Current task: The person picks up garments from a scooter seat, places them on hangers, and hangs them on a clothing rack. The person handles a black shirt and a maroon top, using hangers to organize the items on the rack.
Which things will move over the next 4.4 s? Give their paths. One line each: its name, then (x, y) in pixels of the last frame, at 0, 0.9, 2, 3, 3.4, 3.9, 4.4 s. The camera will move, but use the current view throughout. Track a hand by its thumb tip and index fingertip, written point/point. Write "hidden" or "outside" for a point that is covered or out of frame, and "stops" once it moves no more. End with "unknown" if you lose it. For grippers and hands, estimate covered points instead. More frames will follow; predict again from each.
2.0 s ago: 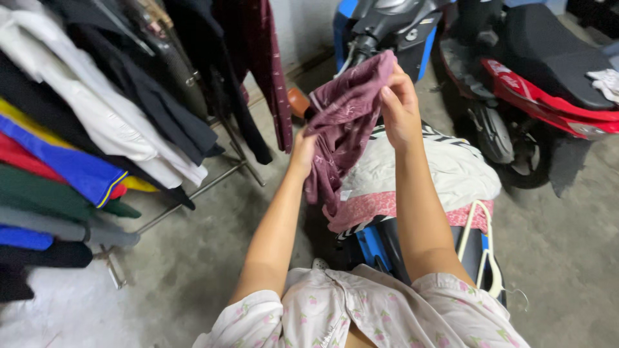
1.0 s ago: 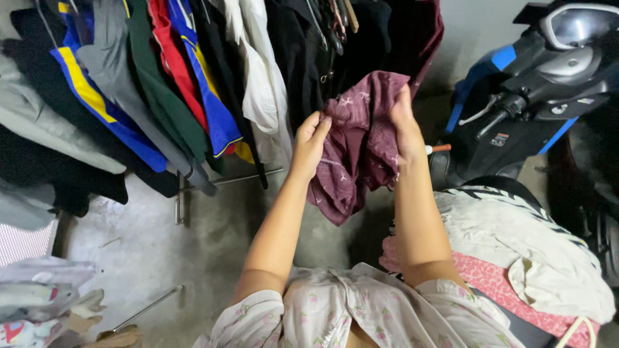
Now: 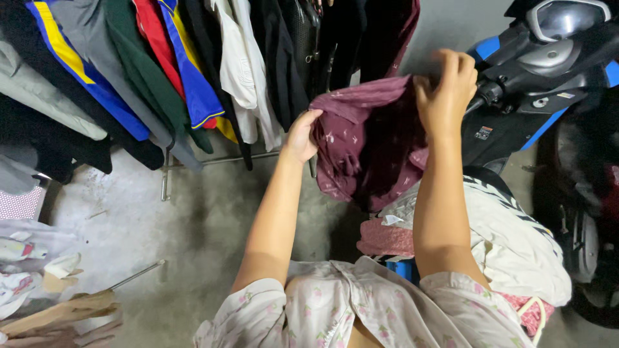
maroon patterned top: (369, 140) (307, 135) (319, 142) (301, 172) (310, 175) (323, 128) (305, 134)
left hand: (319, 111)/(330, 109) (242, 82)/(251, 78) (277, 85)/(268, 78) (323, 128)/(318, 124) (313, 110)/(317, 113) (288, 99)/(290, 110) (281, 116)/(279, 108)
right hand: (413, 75)/(426, 71) (353, 114)/(348, 112) (395, 108)/(395, 98) (331, 117)/(336, 113) (316, 131)/(306, 132) (426, 90)/(397, 74) (350, 84)/(345, 88)

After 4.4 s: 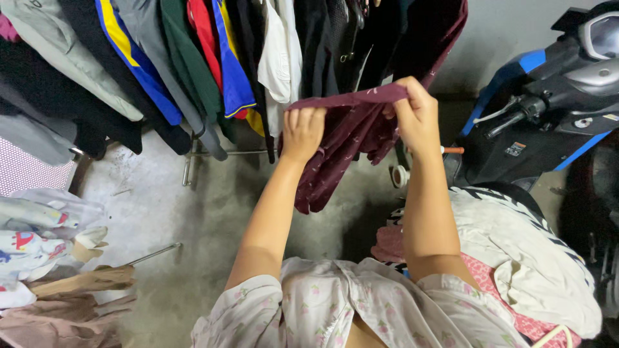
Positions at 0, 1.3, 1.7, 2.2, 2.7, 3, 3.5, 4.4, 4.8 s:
maroon patterned top: (343, 135) (313, 167) (319, 152) (327, 110) (339, 106) (337, 103) (319, 118) (303, 136) (311, 126)
thin wire hanger: hidden hidden hidden outside outside outside (392, 86) (356, 119) (362, 76)
left hand: (319, 115)/(320, 107) (327, 107)/(330, 90) (319, 98)/(321, 93) (344, 65)/(344, 57) (352, 55)/(352, 46) (343, 54)/(344, 48) (328, 74)/(327, 68) (337, 97)/(331, 90) (328, 74)/(320, 70)
right hand: (397, 89)/(390, 93) (306, 124)/(303, 122) (378, 39)/(379, 35) outside outside (392, 36)/(394, 24) (392, 110)/(399, 103) (352, 116)/(355, 117) (370, 83)/(379, 85)

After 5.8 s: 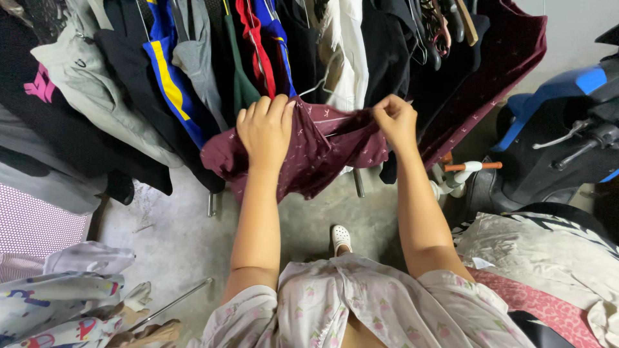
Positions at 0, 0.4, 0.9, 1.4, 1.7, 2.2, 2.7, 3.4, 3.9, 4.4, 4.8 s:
maroon patterned top: (309, 150) (323, 148) (333, 156) (373, 149) (448, 145) (485, 159) (500, 114) (490, 80) (492, 77) (506, 67) (506, 67)
thin wire hanger: (324, 102) (327, 97) (359, 100) (407, 87) (498, 104) (547, 85) (558, 53) (536, 14) (530, 23) (546, 14) (546, 14)
left hand: (293, 103)/(285, 101) (296, 101)/(289, 102) (299, 107)/(284, 110) (348, 104)/(339, 109) (437, 129)/(430, 131) (513, 88)/(505, 89) (515, 49)/(510, 26) (490, 41)/(484, 31) (482, 42)/(478, 35) (511, 81)/(504, 41) (529, 146)/(539, 105)
right hand: (376, 108)/(376, 111) (377, 111)/(389, 112) (401, 98)/(415, 108) (448, 108)/(457, 103) (455, 110)/(466, 97) (529, 102)/(521, 93) (552, 63)/(544, 55) (538, 27)/(530, 20) (524, 46)/(537, 26) (519, 84)/(568, 46) (561, 174)/(591, 165)

